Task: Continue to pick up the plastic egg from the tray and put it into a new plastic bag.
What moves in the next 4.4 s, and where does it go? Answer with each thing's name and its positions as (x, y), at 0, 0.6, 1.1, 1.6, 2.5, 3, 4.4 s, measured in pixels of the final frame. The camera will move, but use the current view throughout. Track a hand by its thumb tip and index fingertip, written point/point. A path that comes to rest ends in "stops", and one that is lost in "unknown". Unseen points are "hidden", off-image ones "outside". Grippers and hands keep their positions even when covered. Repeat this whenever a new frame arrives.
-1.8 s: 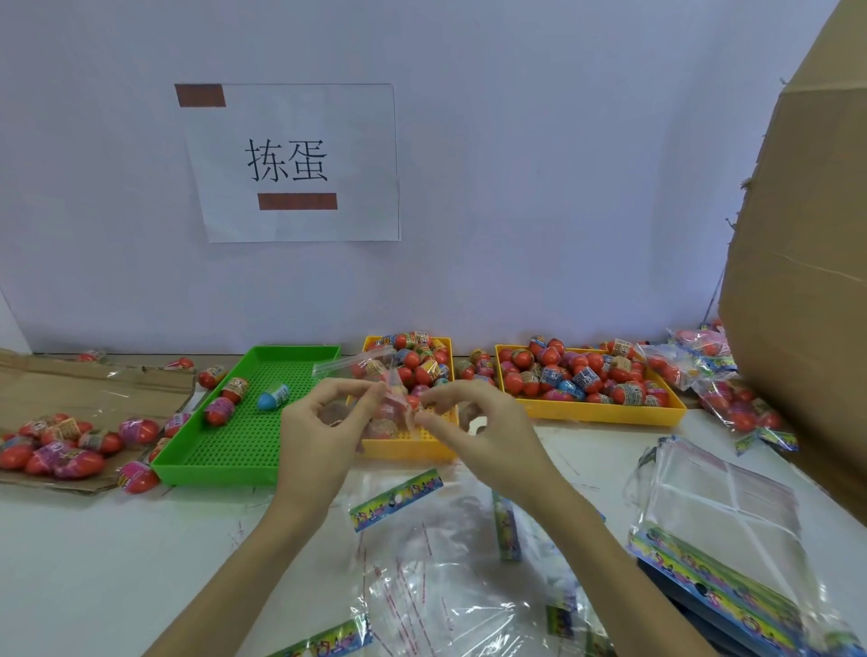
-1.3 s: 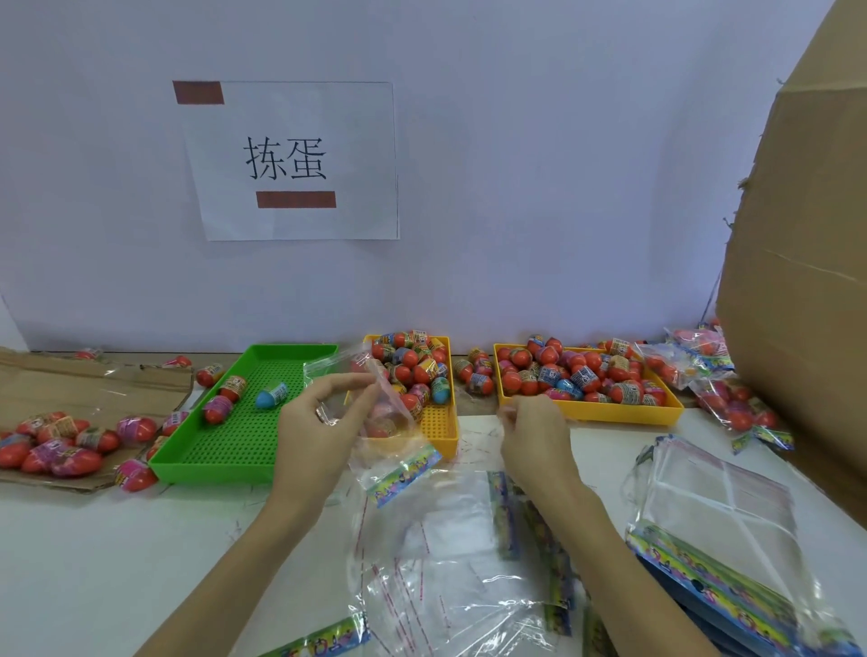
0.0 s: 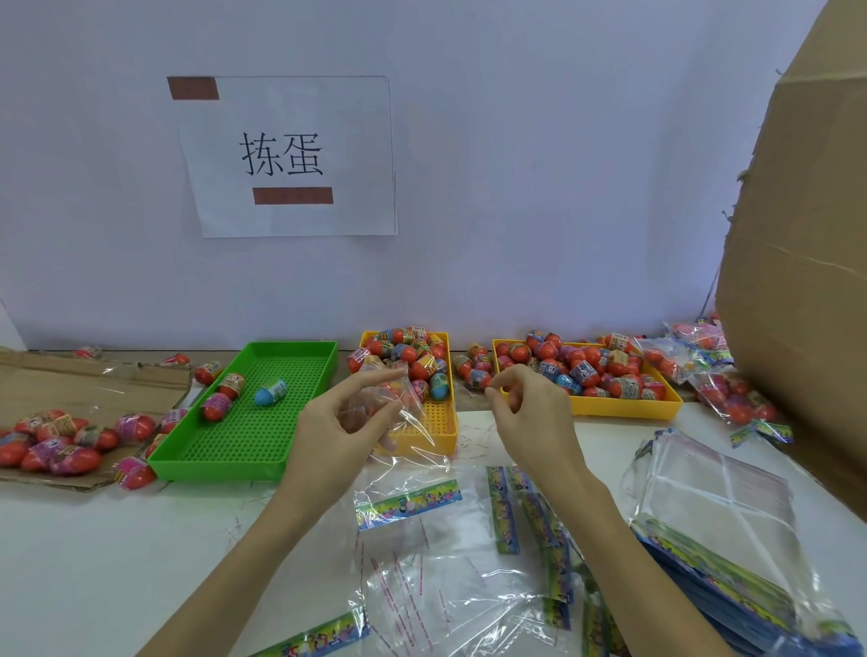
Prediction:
clear plastic bag with colorful header: (398, 447) (398, 448) (400, 453) (410, 473) (403, 472) (366, 420) (393, 473)
left hand: (398, 405)/(402, 371) (399, 406)/(405, 373) (412, 409)/(405, 358) (415, 416)/(386, 345) (446, 468)/(433, 400) (389, 398)/(371, 384) (415, 430)/(413, 385)
right hand: (494, 384)/(493, 378) (469, 385)/(466, 379) (509, 382)/(498, 360) (407, 412)/(401, 394) (408, 417)/(408, 413) (459, 381)/(441, 378) (403, 406)/(389, 369)

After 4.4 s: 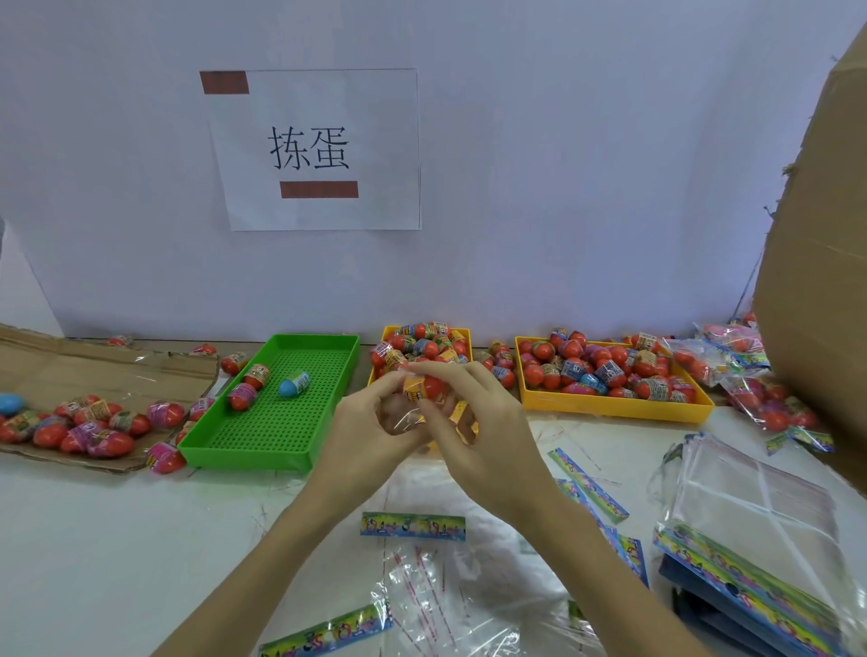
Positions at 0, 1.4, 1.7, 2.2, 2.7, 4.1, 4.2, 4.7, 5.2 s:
clear plastic bag with colorful header: (417, 467) (358, 417) (364, 416) (403, 441) (409, 446) (401, 446) (403, 446) (414, 421) (331, 381)
red plastic egg with tan label: (425, 387) (344, 428) (348, 427) (392, 447) (399, 454) (396, 457) (392, 457) (393, 423) (315, 391)
red plastic egg with gold label: hidden hidden (428, 401) (445, 365) (434, 377) (419, 454) (418, 451) (418, 414) (333, 374)
left hand: (438, 425)/(437, 381) (364, 372)/(356, 370) (364, 370)/(360, 367) (426, 391)/(415, 374) (432, 400)/(426, 373) (407, 379)/(428, 369) (407, 381)/(427, 372) (442, 425)/(429, 379) (350, 362)/(324, 346)
right hand: (428, 401)/(415, 363) (402, 435)/(389, 418) (423, 408)/(420, 395) (434, 382)/(450, 344) (437, 392)/(424, 359) (415, 428)/(416, 417) (421, 423)/(416, 416) (450, 381)/(437, 355) (387, 436)/(375, 420)

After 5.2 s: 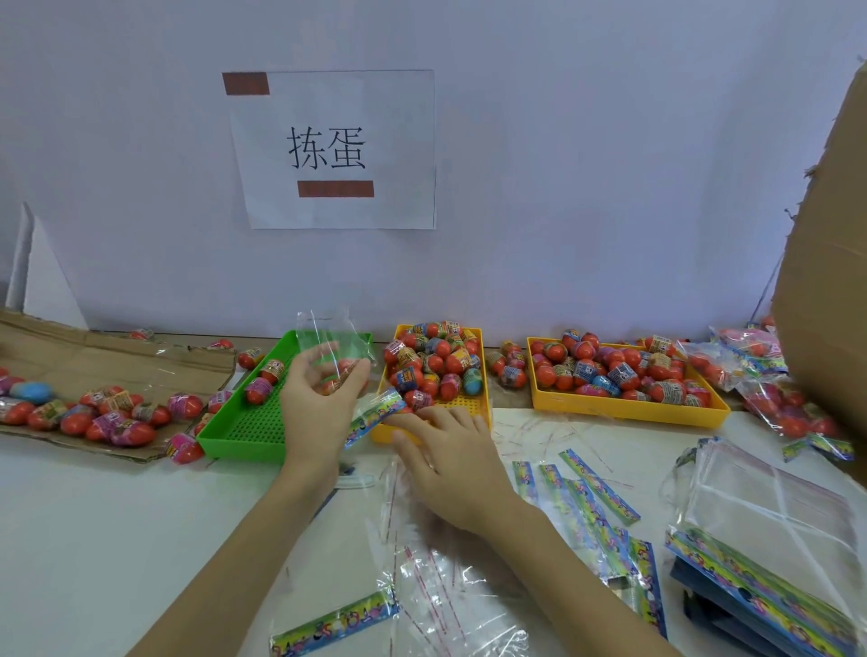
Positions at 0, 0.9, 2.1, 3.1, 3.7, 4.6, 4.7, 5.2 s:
clear plastic bag with colorful header: (345, 377) (433, 417) (433, 439) (439, 452) (406, 430) (381, 496) (383, 495) (401, 445)
red plastic egg with tan label: (329, 386) (417, 426) (422, 440) hidden (396, 456) (384, 462) (383, 463) (376, 467)
red plastic egg with gold label: (347, 370) (440, 419) (441, 434) hidden (414, 435) (407, 441) stops
red plastic egg with orange label: (417, 400) (462, 355) (449, 368) (435, 405) hidden hidden hidden hidden
left hand: (364, 359)/(338, 342) (468, 426)/(444, 372) (469, 437)/(443, 376) (452, 419)/(457, 378) (404, 392)/(408, 372) (413, 429)/(417, 416) (411, 427)/(416, 413) (437, 413)/(457, 394)
right hand: (399, 432)/(388, 417) (467, 365)/(463, 337) (455, 374)/(453, 351) (442, 402)/(435, 387) (470, 383)/(457, 373) (454, 408)/(445, 410) (456, 408)/(445, 406) (439, 422)/(435, 377)

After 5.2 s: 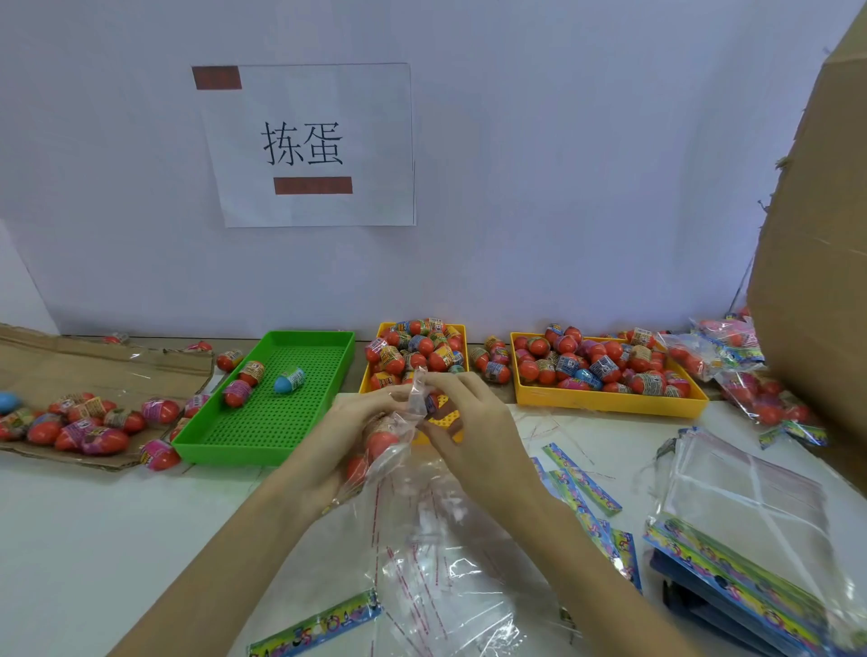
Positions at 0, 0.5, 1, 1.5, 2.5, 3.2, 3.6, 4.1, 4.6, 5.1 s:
clear plastic bag with colorful header: (382, 444) (410, 444) (409, 443) (410, 440) (412, 445) (410, 443) (414, 429) (424, 423) (417, 435) (428, 435)
red plastic egg with tan label: (356, 467) (396, 474) (397, 466) hidden hidden hidden hidden hidden (403, 453) (413, 458)
red plastic egg with gold label: (382, 444) (422, 463) (422, 459) hidden hidden hidden hidden hidden (431, 456) (443, 458)
red plastic egg with orange label: hidden (396, 438) (413, 430) hidden hidden (426, 414) (420, 409) (447, 397) (443, 409) (439, 422)
red plastic egg with blue label: (435, 404) (476, 358) (419, 382) (409, 399) (405, 403) (397, 417) (392, 418) (420, 401) (408, 414) (416, 419)
left hand: (418, 411)/(438, 392) (395, 388)/(406, 365) (384, 369)/(412, 352) (393, 371)/(422, 356) (412, 413)/(426, 380) (392, 402)/(412, 390) (395, 389)/(404, 384) (414, 390)/(418, 377) (394, 412)/(408, 374) (407, 392)/(404, 380)
right hand: (421, 420)/(416, 375) (472, 360)/(486, 352) (421, 394)/(424, 372) (411, 405)/(418, 397) (424, 437)/(405, 381) (409, 413)/(406, 371) (399, 438)/(420, 395) (433, 414)/(427, 395) (427, 391)/(429, 394) (444, 387)/(446, 406)

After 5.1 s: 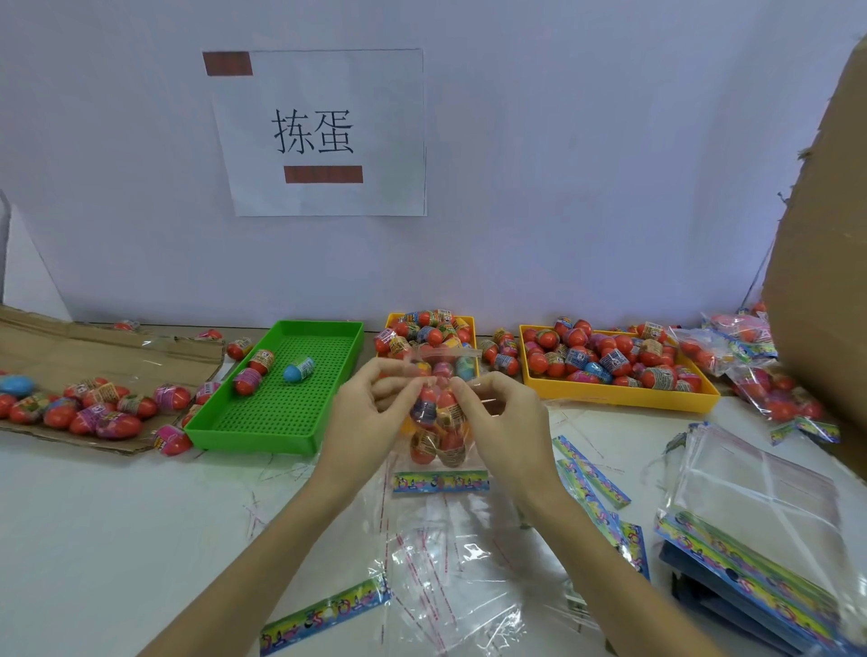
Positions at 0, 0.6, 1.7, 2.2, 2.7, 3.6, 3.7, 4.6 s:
clear plastic bag with colorful header: (438, 425) (440, 429) (451, 462) (450, 461) (455, 470) (404, 415) (405, 415) (437, 422)
red plastic egg with tan label: (423, 447) (424, 451) (435, 479) (434, 480) (438, 492) (387, 438) (388, 438) (424, 446)
red plastic egg with gold label: (452, 448) (452, 452) (465, 480) (463, 480) (468, 485) (412, 442) (413, 442) (450, 444)
red plastic egg with orange label: (448, 412) (458, 414) (469, 446) (465, 443) (466, 449) (420, 406) (421, 406) (451, 407)
red plastic egg with blue label: (425, 409) (431, 413) (445, 441) (442, 442) (444, 451) (394, 405) (395, 405) (427, 407)
left hand: (417, 382)/(414, 370) (411, 374)/(419, 375) (434, 392)/(446, 392) (432, 396)/(440, 391) (434, 399)/(444, 401) (373, 365)/(387, 361) (374, 366)/(387, 363) (410, 389)/(409, 372)
right hand: (455, 377)/(456, 397) (462, 369)/(491, 351) (454, 383)/(454, 379) (456, 385)/(454, 387) (460, 390)/(463, 391) (504, 398)/(506, 383) (492, 388)/(479, 379) (467, 384)/(461, 380)

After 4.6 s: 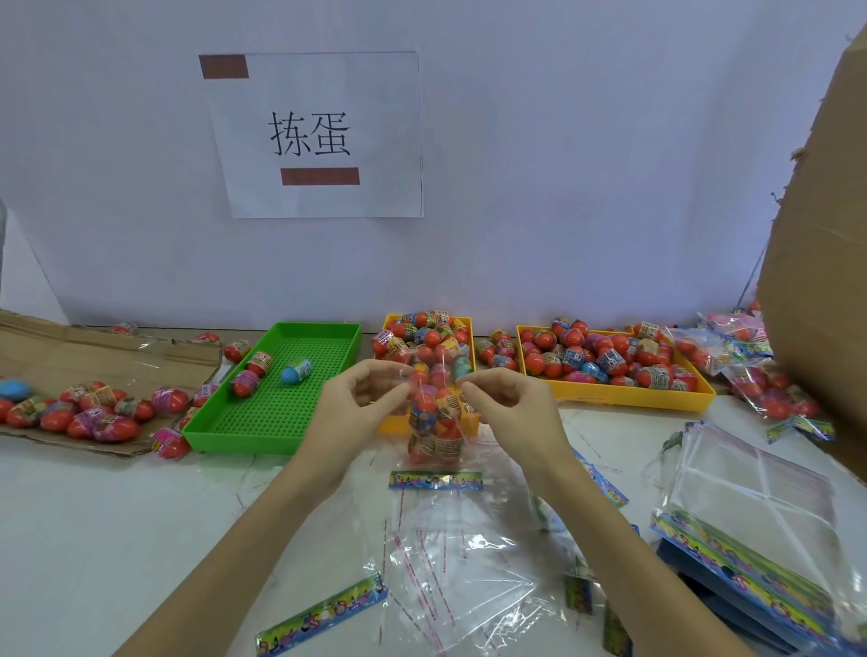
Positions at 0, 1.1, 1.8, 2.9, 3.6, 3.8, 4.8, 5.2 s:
red plastic egg with tan label: (421, 447) (423, 440) (414, 438) (420, 429) (415, 437) (410, 436) (411, 443) (417, 449)
right hand: (464, 384)/(458, 381) (481, 369)/(473, 359) (475, 377)/(464, 375) (471, 374)/(463, 363) (480, 369)/(482, 360) (450, 384)/(470, 409) (510, 378)/(491, 374) (461, 387)/(467, 362)

